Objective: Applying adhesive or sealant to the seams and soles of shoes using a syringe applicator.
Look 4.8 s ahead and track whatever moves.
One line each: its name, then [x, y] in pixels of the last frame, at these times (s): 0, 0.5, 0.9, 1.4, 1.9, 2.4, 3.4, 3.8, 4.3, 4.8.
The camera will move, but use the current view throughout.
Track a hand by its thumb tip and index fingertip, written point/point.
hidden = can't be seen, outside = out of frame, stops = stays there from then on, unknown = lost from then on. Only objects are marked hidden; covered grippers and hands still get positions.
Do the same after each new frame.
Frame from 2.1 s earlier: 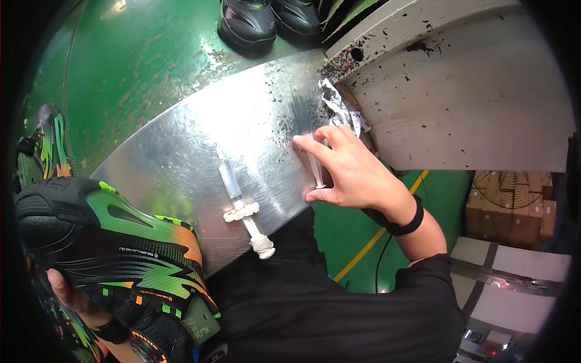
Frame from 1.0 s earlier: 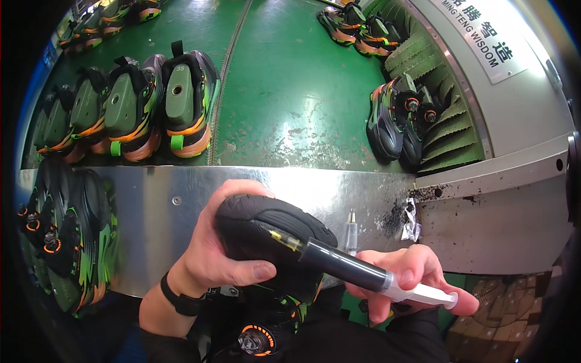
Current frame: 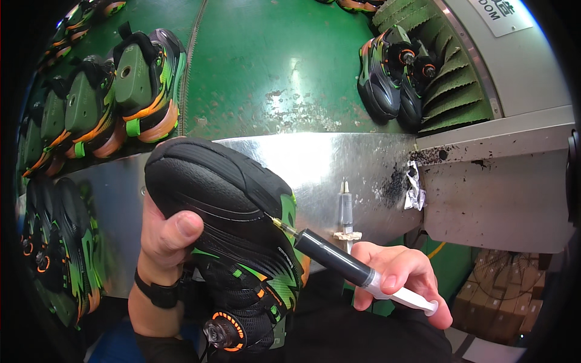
syringe with black adhesive: [354, 270] [389, 252] [400, 230] [397, 264] [323, 274] [320, 278] [378, 340] [355, 332] [393, 277] [383, 213]
black, green and orange sneaker: [231, 240] [233, 239] [210, 234] [222, 257] [224, 267] [223, 267] [260, 257] [283, 248] [252, 264] [343, 74]
left hand: [194, 222]/[211, 148] [165, 176]/[197, 149] [195, 327]/[194, 284] [252, 335]/[270, 315] [263, 334]/[272, 326] [259, 323]/[272, 325] [296, 315]/[315, 292] [311, 281]/[345, 261] [277, 329]/[292, 289] [339, 97]/[327, 89]
right hand: [456, 325]/[384, 290] [458, 310]/[413, 265] [410, 279]/[399, 228] [434, 325]/[405, 269] [412, 331]/[342, 293] [403, 334]/[337, 298] outside/[390, 357] outside/[357, 351] [367, 333]/[387, 295] [357, 260]/[382, 216]

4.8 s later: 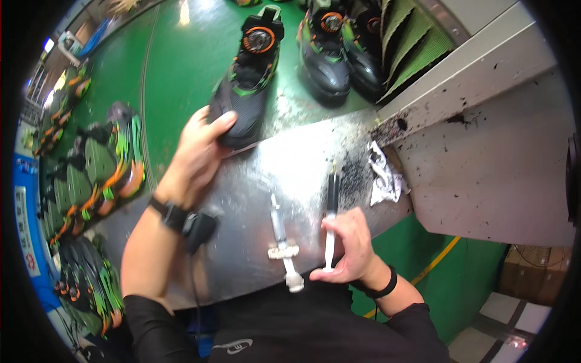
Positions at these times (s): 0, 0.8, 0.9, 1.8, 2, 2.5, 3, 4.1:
syringe with black adhesive: [331, 218] [330, 215] [329, 215] [341, 265] [298, 296] [162, 309] [175, 305] [213, 293]
black, green and orange sneaker: [247, 82] [288, 71] stops
black, green and orange sneaker: [116, 154] [116, 148] [114, 149] [184, 237] [153, 275] [140, 286] [138, 282] [140, 264]
left hand: [234, 113]/[237, 105] [121, 172]/[104, 158] [117, 174]/[101, 160] [145, 199]/[148, 176] [121, 260]/[131, 198] [145, 300]/[120, 231] [138, 295]/[120, 222] [109, 249]/[132, 206]
right hand: [309, 273]/[326, 222] [307, 267]/[325, 219] [307, 267]/[325, 218] [355, 334]/[346, 257] outside/[305, 316] outside/[142, 336] outside/[151, 335] outside/[210, 319]

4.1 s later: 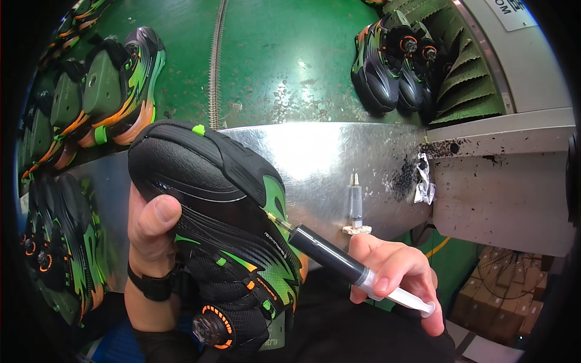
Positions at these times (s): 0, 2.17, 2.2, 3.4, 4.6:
syringe with black adhesive: [352, 269] [326, 289] [328, 292] [371, 326] [404, 192]
black, green and orange sneaker: [222, 234] [221, 257] [219, 255] [283, 245] [194, 232]
left hand: [172, 204]/[203, 139] [269, 334]/[265, 329] [272, 335]/[267, 331] [315, 272]/[356, 249] [104, 173]/[127, 149]
right hand: [445, 330]/[382, 294] [425, 353]/[350, 313] [427, 356]/[354, 315] [358, 362]/[356, 342] [347, 283]/[352, 227]

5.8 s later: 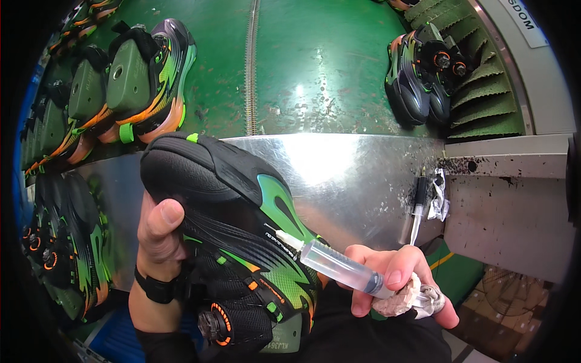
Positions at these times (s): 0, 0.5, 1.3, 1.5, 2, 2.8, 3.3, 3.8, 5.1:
clear syringe with taped plunger: [359, 277] [353, 267] [403, 313] [418, 316] [410, 326] [397, 298] [378, 288] [380, 284] [400, 280]
black, green and orange sneaker: [238, 240] [239, 239] [244, 302] [268, 316] [268, 319] [216, 280] [171, 260] [193, 268] [237, 236]
left hand: [178, 204]/[207, 141] [166, 204]/[206, 151] [141, 346]/[103, 205] outside/[109, 243] outside/[110, 268] [118, 261]/[120, 197] [123, 297]/[128, 272] [171, 344]/[184, 313] [225, 335]/[209, 271]
right hand: [462, 321]/[389, 283] [453, 319]/[375, 276] [442, 357]/[383, 314] outside/[383, 323] outside/[380, 337] [436, 337]/[377, 309] [371, 353]/[347, 309] [374, 354]/[340, 305] [369, 347]/[374, 295]

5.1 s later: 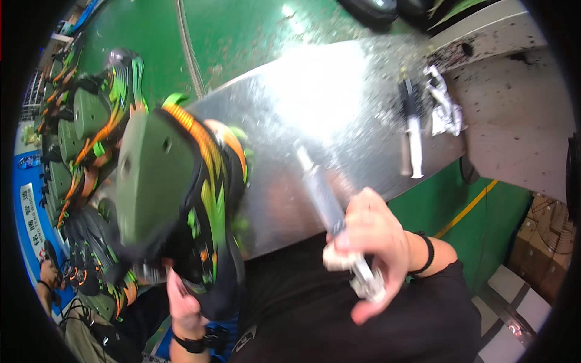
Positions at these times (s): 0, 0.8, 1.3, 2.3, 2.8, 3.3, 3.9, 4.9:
clear syringe with taped plunger: [338, 227] [361, 169] [359, 167] [322, 246] [232, 242] [271, 260] [321, 303] [313, 302]
black, green and orange sneaker: [186, 200] outside stops
black, green and orange sneaker: [102, 113] [102, 113] [112, 123] [165, 226] [152, 219] [172, 221] [184, 281] [188, 267]
left hand: [193, 297]/[194, 240] [127, 150]/[114, 143] [115, 142]/[92, 122] [96, 196]/[114, 145] [97, 213]/[120, 154] [93, 215]/[114, 154] [136, 348]/[86, 246] [123, 325]/[99, 254]
right hand: [355, 319]/[334, 248] [351, 256]/[362, 173] [342, 236]/[355, 160] [444, 332]/[326, 256] [411, 331]/[219, 252] [424, 338]/[273, 273] outside/[315, 306] outside/[310, 309]

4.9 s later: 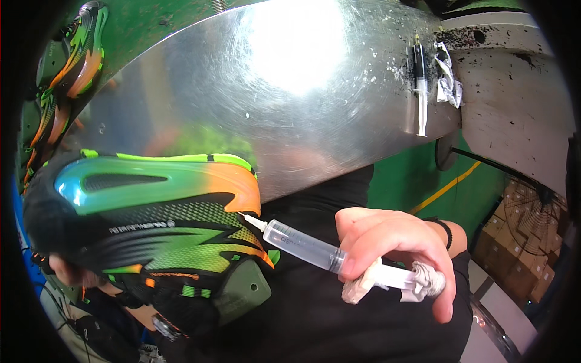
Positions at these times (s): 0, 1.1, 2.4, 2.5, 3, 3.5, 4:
syringe with black adhesive: [421, 83] [421, 83] [421, 83] [421, 83] [421, 83] [430, 107] [483, 147]
clear syringe with taped plunger: [343, 263] [286, 203] [261, 240] [255, 247] [345, 115] stops
black, green and orange sneaker: [159, 231] [128, 223] [133, 209] [136, 207] [145, 181] [143, 169] [158, 125]
left hand: [86, 318]/[51, 217] [128, 292]/[135, 261] [175, 302]/[180, 264] [173, 300]/[177, 263] [34, 200]/[38, 157] [47, 201]/[55, 135] [86, 93]/[144, 38]
right hand: [445, 328]/[338, 273] [365, 305]/[276, 231] [329, 320]/[261, 264] [324, 322]/[258, 272] [360, 206]/[369, 119] [415, 167]/[424, 107] [552, 259]/[531, 158]

